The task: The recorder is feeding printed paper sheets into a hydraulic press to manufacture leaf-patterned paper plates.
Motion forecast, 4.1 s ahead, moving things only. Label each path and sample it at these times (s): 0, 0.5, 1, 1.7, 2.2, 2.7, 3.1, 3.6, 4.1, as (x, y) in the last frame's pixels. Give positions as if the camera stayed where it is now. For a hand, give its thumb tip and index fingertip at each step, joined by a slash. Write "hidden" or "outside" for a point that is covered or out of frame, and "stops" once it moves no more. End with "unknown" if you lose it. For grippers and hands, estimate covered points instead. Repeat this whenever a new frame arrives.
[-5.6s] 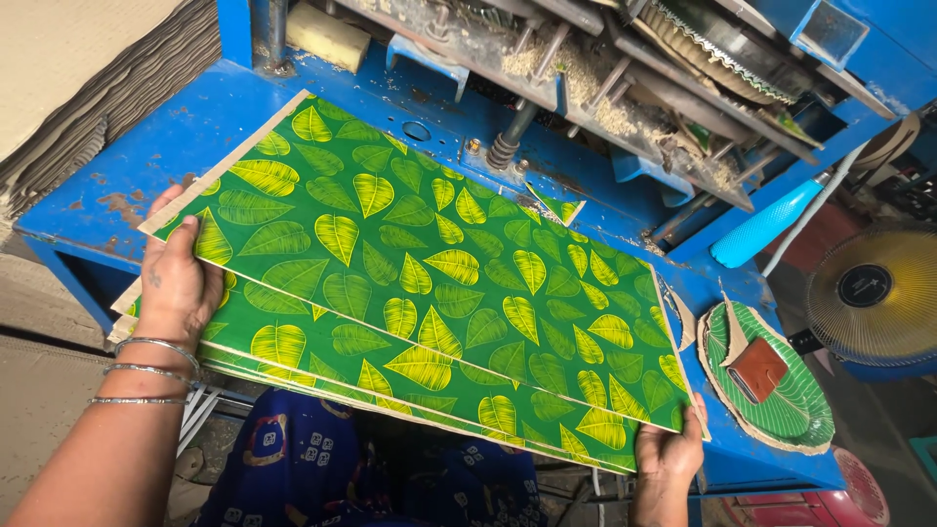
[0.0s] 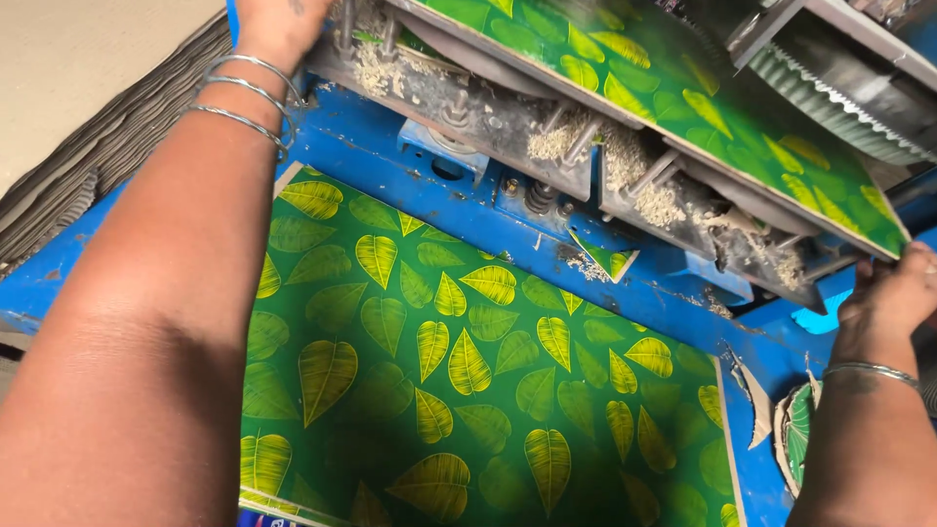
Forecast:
green leaf-printed paper sheet: (644, 73) (702, 94) (777, 81) hidden hidden hidden hidden hidden hidden
green leaf-printed paper sheet: (476, 373) (476, 373) (476, 373) (458, 393) (452, 361) (496, 343) (512, 405) (591, 428) (609, 434)
right hand: (923, 244)/(920, 243) outside/(926, 223) (831, 317)/(857, 303) outside (740, 511)/outside unknown

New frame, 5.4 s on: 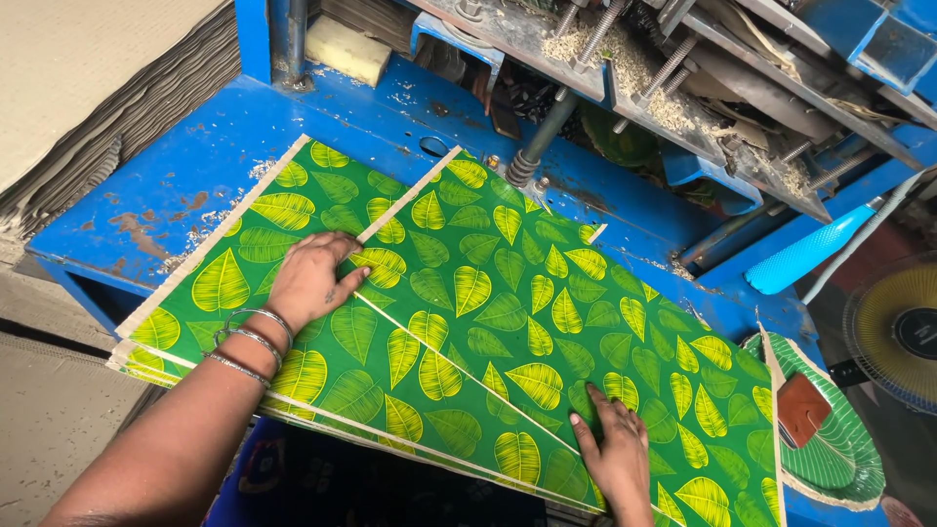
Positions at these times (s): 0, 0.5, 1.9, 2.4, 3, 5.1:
green leaf-printed paper sheet: (571, 325) (574, 327) (568, 337) (573, 337) (571, 334) (515, 257)
left hand: (366, 272)/(359, 250) (366, 272)/(360, 250) (366, 273)/(359, 255) (364, 273)/(358, 239) (365, 270)/(364, 254) (57, 176)/(88, 95)
right hand: (573, 417)/(594, 385) (573, 417)/(593, 387) (575, 432)/(594, 398) (584, 432)/(604, 401) (587, 430)/(607, 399) outside

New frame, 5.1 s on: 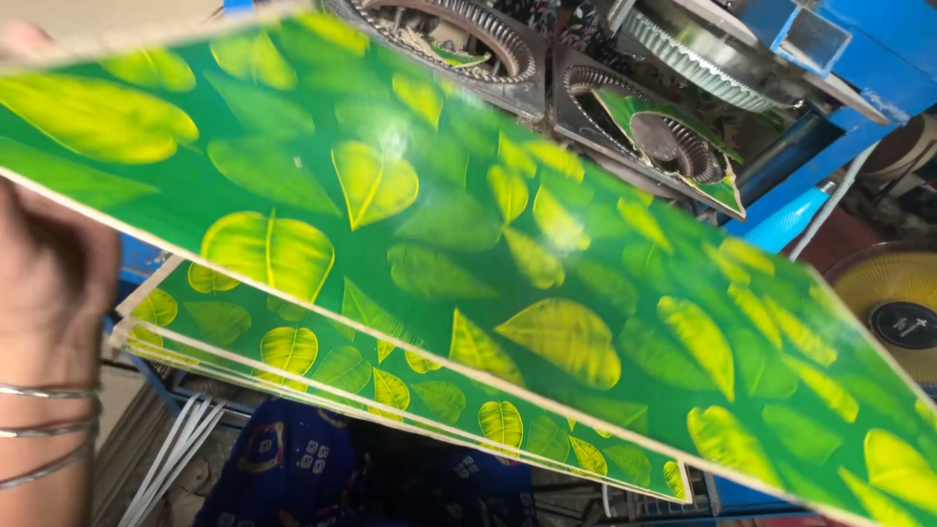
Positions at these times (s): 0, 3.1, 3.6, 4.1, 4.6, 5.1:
green leaf-printed paper sheet: (483, 249) (572, 103) (612, 98) (661, 83) hidden hidden
green leaf-printed paper sheet: (395, 373) (395, 373) (395, 373) (395, 373) (432, 309) (434, 299)
right hand: outside/(933, 506) (760, 216)/(746, 213) (786, 192)/(770, 191) (653, 337)/(679, 310) (656, 445)/(677, 449) (676, 432)/(681, 457)

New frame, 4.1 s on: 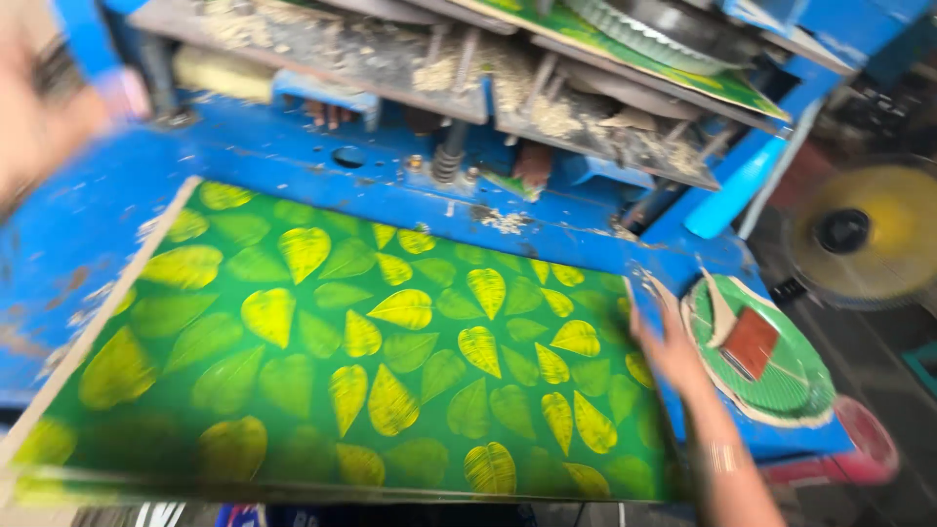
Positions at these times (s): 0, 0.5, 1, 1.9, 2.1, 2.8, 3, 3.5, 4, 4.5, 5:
green leaf-printed paper sheet: (388, 337) (380, 352) (380, 346) (354, 334) (383, 325) stops
right hand: (639, 323)/(664, 290) (655, 433)/(677, 433) (675, 414)/(683, 436) (701, 403)/(686, 376) (690, 399)/(677, 381) (693, 402)/(693, 382) (692, 401)/(680, 383) (686, 404)/(674, 388) (695, 407)/(679, 389) (706, 409)/(685, 385) (704, 409)/(688, 386)

